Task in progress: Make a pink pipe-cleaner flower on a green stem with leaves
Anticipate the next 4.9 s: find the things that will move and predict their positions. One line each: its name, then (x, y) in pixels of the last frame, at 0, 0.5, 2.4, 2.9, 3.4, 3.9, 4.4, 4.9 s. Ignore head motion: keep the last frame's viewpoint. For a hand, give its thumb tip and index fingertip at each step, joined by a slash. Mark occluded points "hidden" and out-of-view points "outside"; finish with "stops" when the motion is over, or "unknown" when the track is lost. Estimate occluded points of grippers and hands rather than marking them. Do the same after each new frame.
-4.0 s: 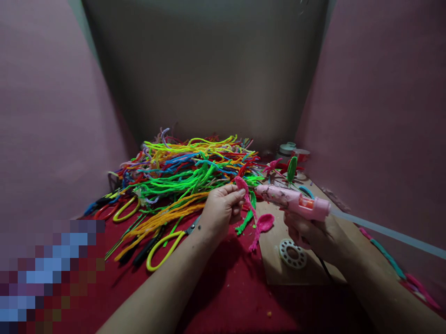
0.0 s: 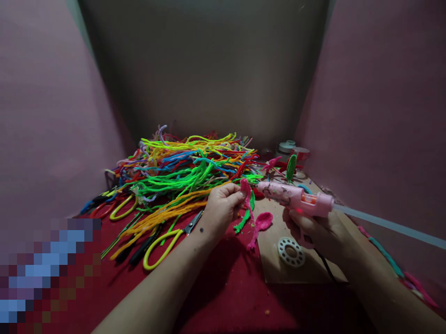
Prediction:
pink hot glue gun: (297, 199) hidden (300, 199) (301, 197) (303, 195) (306, 194) (308, 189) (323, 183)
long translucent glue stick: (390, 225) hidden (393, 228) (399, 219) (431, 237) (415, 299) (358, 293) (314, 288)
pink pipe-cleaner petal: (246, 188) (245, 188) (248, 190) (241, 184) (241, 184) (246, 186) (307, 247) (297, 232)
left hand: (249, 193)/(243, 200) (248, 193)/(242, 199) (250, 194)/(244, 201) (246, 187)/(241, 193) (246, 187)/(239, 192) (250, 189)/(246, 198) (314, 253)/(324, 269) (304, 237)/(318, 255)

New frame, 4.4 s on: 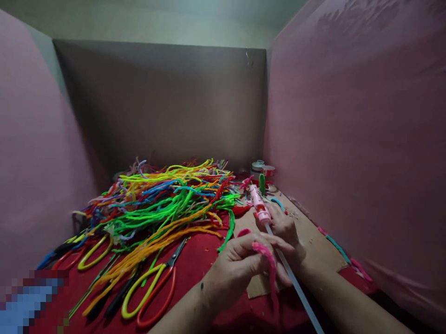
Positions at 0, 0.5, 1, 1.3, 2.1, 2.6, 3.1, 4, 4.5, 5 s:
pink hot glue gun: (260, 208) (266, 203) (274, 199) (278, 197) (281, 198) (304, 214) (300, 229) (302, 240) stops
long translucent glue stick: (293, 278) (266, 282) (249, 269) (252, 265) (280, 278) (309, 292) (288, 278) (278, 294) stops
pink pipe-cleaner petal: (266, 253) (258, 243) (246, 229) (245, 227) (241, 220) (245, 220) (227, 214) (223, 216) (231, 218) (231, 220)
pink pipe-cleaner petal: hidden hidden hidden hidden hidden (270, 209) (270, 209) (257, 197) (244, 218) (238, 228)
left hand: (270, 257)/(278, 268) (262, 246)/(273, 258) (249, 233)/(254, 239) (250, 230)/(251, 233) (247, 219)/(251, 221) (250, 222)/(250, 225) (232, 217)/(230, 221) (227, 218)/(225, 221) (236, 223)/(236, 220) (236, 225)/(235, 224)
right hand: (260, 216)/(261, 216) (261, 217)/(263, 206) (258, 216)/(264, 205) (258, 213)/(265, 203) (264, 211)/(266, 209) (295, 221)/(298, 217) (299, 234)/(296, 217) (255, 190)/(258, 194) (250, 207)/(253, 211) (251, 230)/(241, 223)

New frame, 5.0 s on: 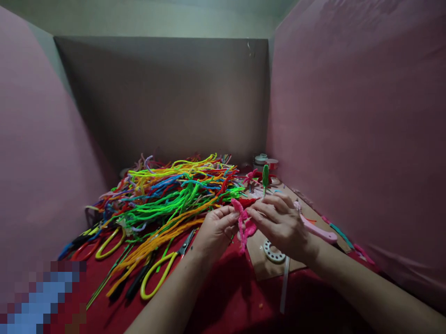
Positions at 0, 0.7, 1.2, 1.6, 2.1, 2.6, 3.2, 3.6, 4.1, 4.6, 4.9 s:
pink pipe-cleaner petal: (247, 215) (245, 203) (243, 204) (241, 207) stops
left hand: (244, 213)/(243, 212) (240, 209)/(237, 209) (231, 212)/(230, 220) (231, 214)/(229, 223) (233, 215)/(231, 223) (233, 216)/(232, 224) (234, 215)/(233, 224) (234, 215)/(234, 222) (233, 214)/(234, 220) (231, 212)/(233, 219) (234, 212)/(236, 218)
right hand: (258, 218)/(249, 211) (251, 202)/(247, 204) (241, 204)/(243, 209) (240, 209)/(242, 214) (241, 209)/(243, 216) (241, 210)/(243, 217) (241, 210)/(241, 217) (241, 210)/(240, 215) (240, 208)/(241, 206) (237, 219)/(240, 227) (236, 219)/(242, 226)

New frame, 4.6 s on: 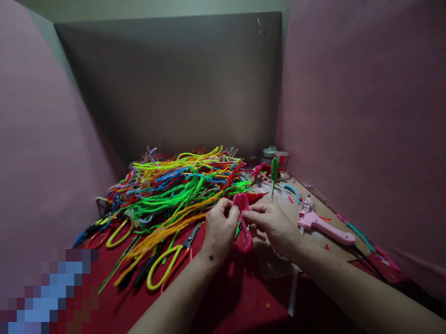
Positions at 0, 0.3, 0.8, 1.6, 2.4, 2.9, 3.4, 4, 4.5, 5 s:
pink pipe-cleaner petal: (238, 202) (240, 202) (241, 209) (242, 216) (241, 214) (241, 213) (242, 210) (234, 195) (241, 198) (244, 199)
pink pipe-cleaner petal: (244, 202) (246, 202) (245, 209) (245, 216) (244, 215) (244, 214) (246, 210) (237, 195) (243, 198) (248, 198)
left hand: (237, 207)/(238, 215) (239, 207)/(242, 213) (240, 203)/(241, 201) (237, 207)/(240, 209) (236, 205)/(238, 209) (237, 206)/(239, 209) (239, 206)/(241, 208) (228, 195)/(228, 195) (232, 207)/(237, 204) (238, 209)/(234, 195)
right hand: (242, 215)/(246, 224) (241, 214)/(248, 222) (243, 219)/(251, 228) (241, 223)/(248, 233) (244, 214)/(256, 230) (241, 221)/(250, 232) (247, 218)/(255, 230) (244, 200)/(243, 208) (250, 203)/(245, 206) (254, 202)/(248, 201)

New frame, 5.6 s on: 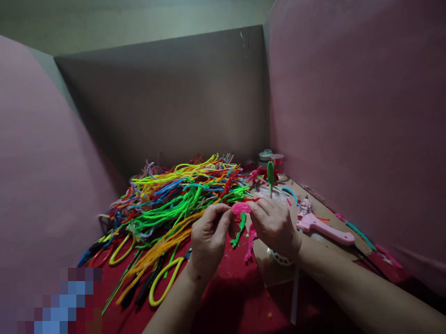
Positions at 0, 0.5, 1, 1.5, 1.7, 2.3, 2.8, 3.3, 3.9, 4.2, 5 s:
pink pipe-cleaner petal: (240, 208) (238, 209) (236, 214) (239, 207) (239, 205) (242, 202) (244, 198) (237, 208) (238, 215) (238, 213) (241, 211)
pink pipe-cleaner petal: (243, 208) (242, 210) (240, 214) (242, 206) (242, 205) (246, 201) (247, 197) (240, 208) (241, 215) (242, 213) (244, 212)
left hand: (233, 214)/(234, 215) (231, 218)/(235, 214) (230, 216)/(232, 218) (230, 213)/(230, 203) (240, 219)/(243, 213) (256, 239)/(252, 245) (286, 333)/outside (233, 209)/(230, 204) (232, 215)/(235, 216) (234, 215)/(235, 214) (230, 219)/(238, 218)
right hand: (252, 210)/(245, 208) (246, 213)/(245, 223) (244, 217)/(253, 229) (246, 213)/(256, 223) (248, 212)/(253, 224) (249, 208)/(257, 218) (250, 206)/(256, 214) (244, 213)/(251, 225) (244, 219)/(249, 232) (248, 219)/(252, 231) (249, 216)/(243, 217)

